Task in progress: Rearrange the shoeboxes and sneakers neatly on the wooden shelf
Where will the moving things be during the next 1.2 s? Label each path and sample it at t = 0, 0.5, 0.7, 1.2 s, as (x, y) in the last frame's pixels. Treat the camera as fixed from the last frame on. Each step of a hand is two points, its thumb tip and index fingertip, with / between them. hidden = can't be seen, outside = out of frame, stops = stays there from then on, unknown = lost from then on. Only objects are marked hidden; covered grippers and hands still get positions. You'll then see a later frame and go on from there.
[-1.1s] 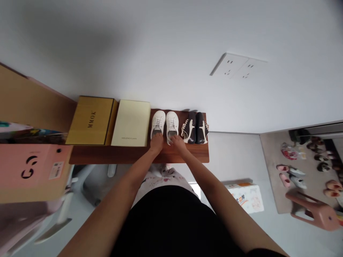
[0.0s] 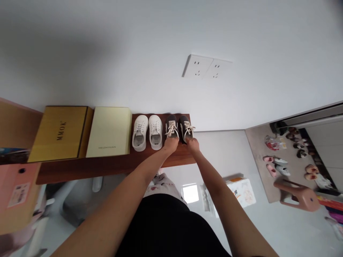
left hand: (176, 146)/(177, 142) (178, 143)/(178, 141) (178, 142)/(178, 140) (119, 177)/(120, 177)
right hand: (184, 145)/(185, 144) (184, 140)/(184, 138) (183, 141)/(184, 138) (176, 167)/(175, 165)

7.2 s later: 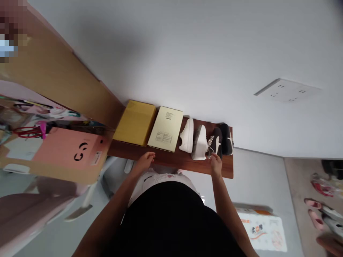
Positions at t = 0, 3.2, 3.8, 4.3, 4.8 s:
gold shoebox: (135, 123) (129, 123) (125, 121) (125, 121) (131, 122)
left hand: (154, 157)/(155, 155) (109, 125)/(117, 128) (109, 125)/(118, 126) (114, 127)/(123, 126) unknown
right hand: (207, 155)/(207, 154) (132, 136)/(146, 132) (119, 132)/(135, 127) (127, 132)/(138, 128) (139, 135)/(147, 129)

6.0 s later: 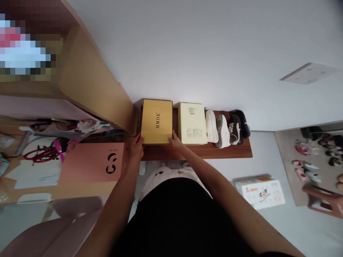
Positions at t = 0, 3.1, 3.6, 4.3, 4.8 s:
left hand: (143, 137)/(140, 133) (177, 134)/(180, 138) (185, 136)/(187, 133) (180, 137)/(180, 139) (184, 142)/(179, 141)
right hand: (167, 137)/(172, 131) (203, 134)/(201, 130) (200, 134)/(196, 131) (210, 135)/(206, 128) (211, 135)/(205, 132)

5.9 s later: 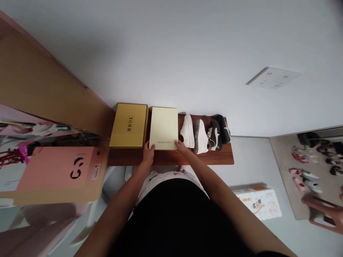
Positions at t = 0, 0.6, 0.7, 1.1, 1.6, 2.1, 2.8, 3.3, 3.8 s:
white sneaker: (201, 136) (201, 136) (201, 136) (201, 136) (200, 136) (199, 133) (197, 129) stops
left hand: (154, 144)/(150, 141) (154, 143)/(150, 140) (155, 145)/(148, 140) (176, 149)/(173, 142) (189, 148)/(184, 143) (192, 143)/(190, 139) (189, 142)/(189, 140) (193, 141)/(191, 138) (216, 152)/(214, 147)
right hand: (174, 141)/(173, 141) (173, 139)/(172, 139) (176, 141)/(177, 140) (204, 147)/(204, 145) (199, 151)/(202, 150) (199, 150)/(201, 148) (195, 143)/(194, 142) (199, 142)/(198, 140) (225, 139)/(225, 139)

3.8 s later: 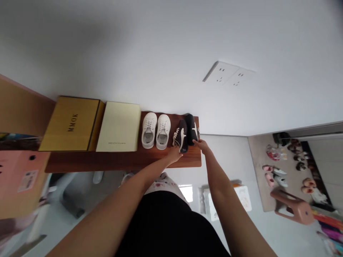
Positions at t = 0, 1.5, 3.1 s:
gold shoebox: (72, 124) (72, 124) (49, 131)
cream shoebox: (119, 126) (119, 126) (115, 135)
black sneaker with white laces: (181, 136) (181, 131) (159, 140)
black sneaker with white laces: (192, 129) (194, 130) (170, 142)
left hand: (181, 155)/(180, 150) (185, 143)/(186, 143) (57, 160)/(57, 160)
right hand: (192, 141)/(194, 141) (192, 141)/(192, 141) (104, 159)/(105, 157)

